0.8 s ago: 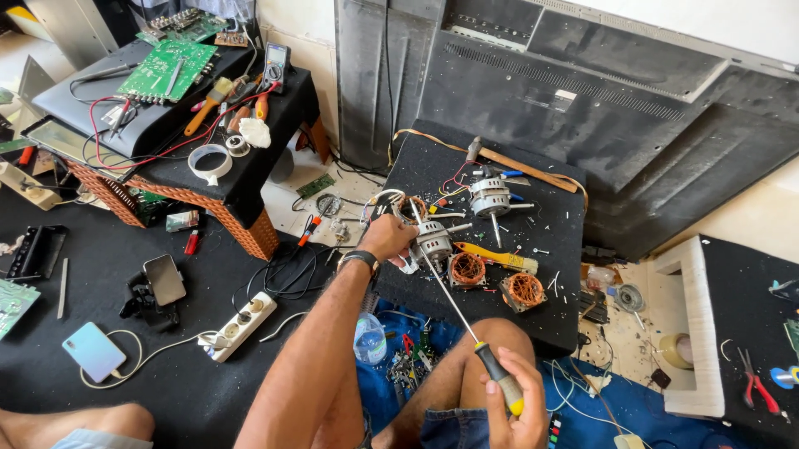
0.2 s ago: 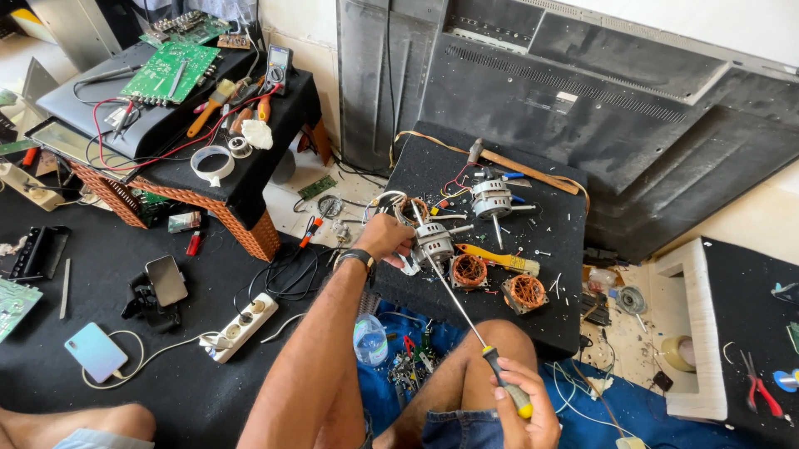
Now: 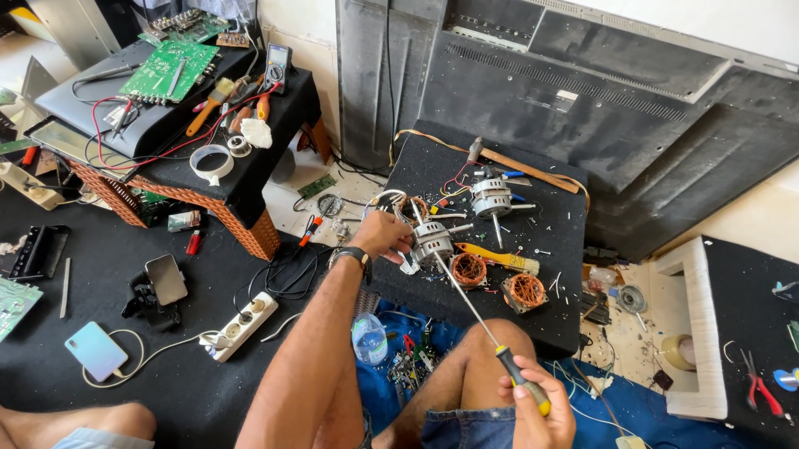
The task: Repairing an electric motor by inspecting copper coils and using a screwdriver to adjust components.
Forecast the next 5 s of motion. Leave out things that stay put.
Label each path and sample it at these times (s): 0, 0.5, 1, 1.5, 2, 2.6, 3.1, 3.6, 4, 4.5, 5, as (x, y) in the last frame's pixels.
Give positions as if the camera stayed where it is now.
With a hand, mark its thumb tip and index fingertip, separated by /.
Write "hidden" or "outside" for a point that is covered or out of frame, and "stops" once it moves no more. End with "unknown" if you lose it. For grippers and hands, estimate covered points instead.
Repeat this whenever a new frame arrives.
long screwdriver with black and yellow handle: (497, 345) (506, 354) (426, 261) (414, 254) (490, 274) (541, 257) (559, 234) (565, 254) (556, 246) stops
left hand: (411, 230)/(409, 237) (409, 243)/(415, 238) (411, 248)/(415, 242) (418, 245)/(418, 245) (445, 249)/(447, 242) (497, 249)/(503, 242) (453, 239)/(454, 238) (433, 243)/(433, 240) (413, 249)/(411, 247) (399, 256)/(388, 246) (436, 225)/(407, 243)
right hand: (518, 394)/(523, 376) (497, 402)/(486, 347) (421, 267)/(430, 267) (424, 255)/(427, 253) (458, 274)/(462, 269) (518, 245)/(513, 243) (537, 226)/(538, 226) (556, 260)/(576, 253) (576, 270)/(580, 263) (574, 268)/(575, 264) (567, 266)/(568, 263)

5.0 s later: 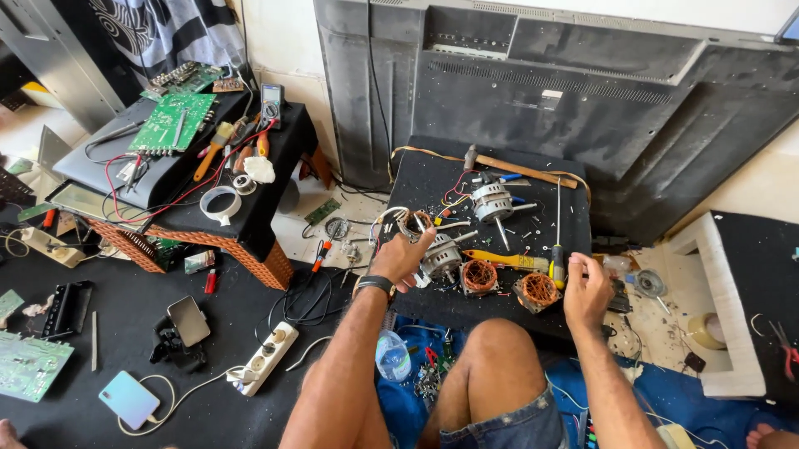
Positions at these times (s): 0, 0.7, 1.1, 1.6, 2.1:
left hand: (436, 235)/(410, 256) (469, 247)/(422, 252) (449, 248)/(425, 252) (443, 276)/(431, 239) (443, 271)/(430, 243)

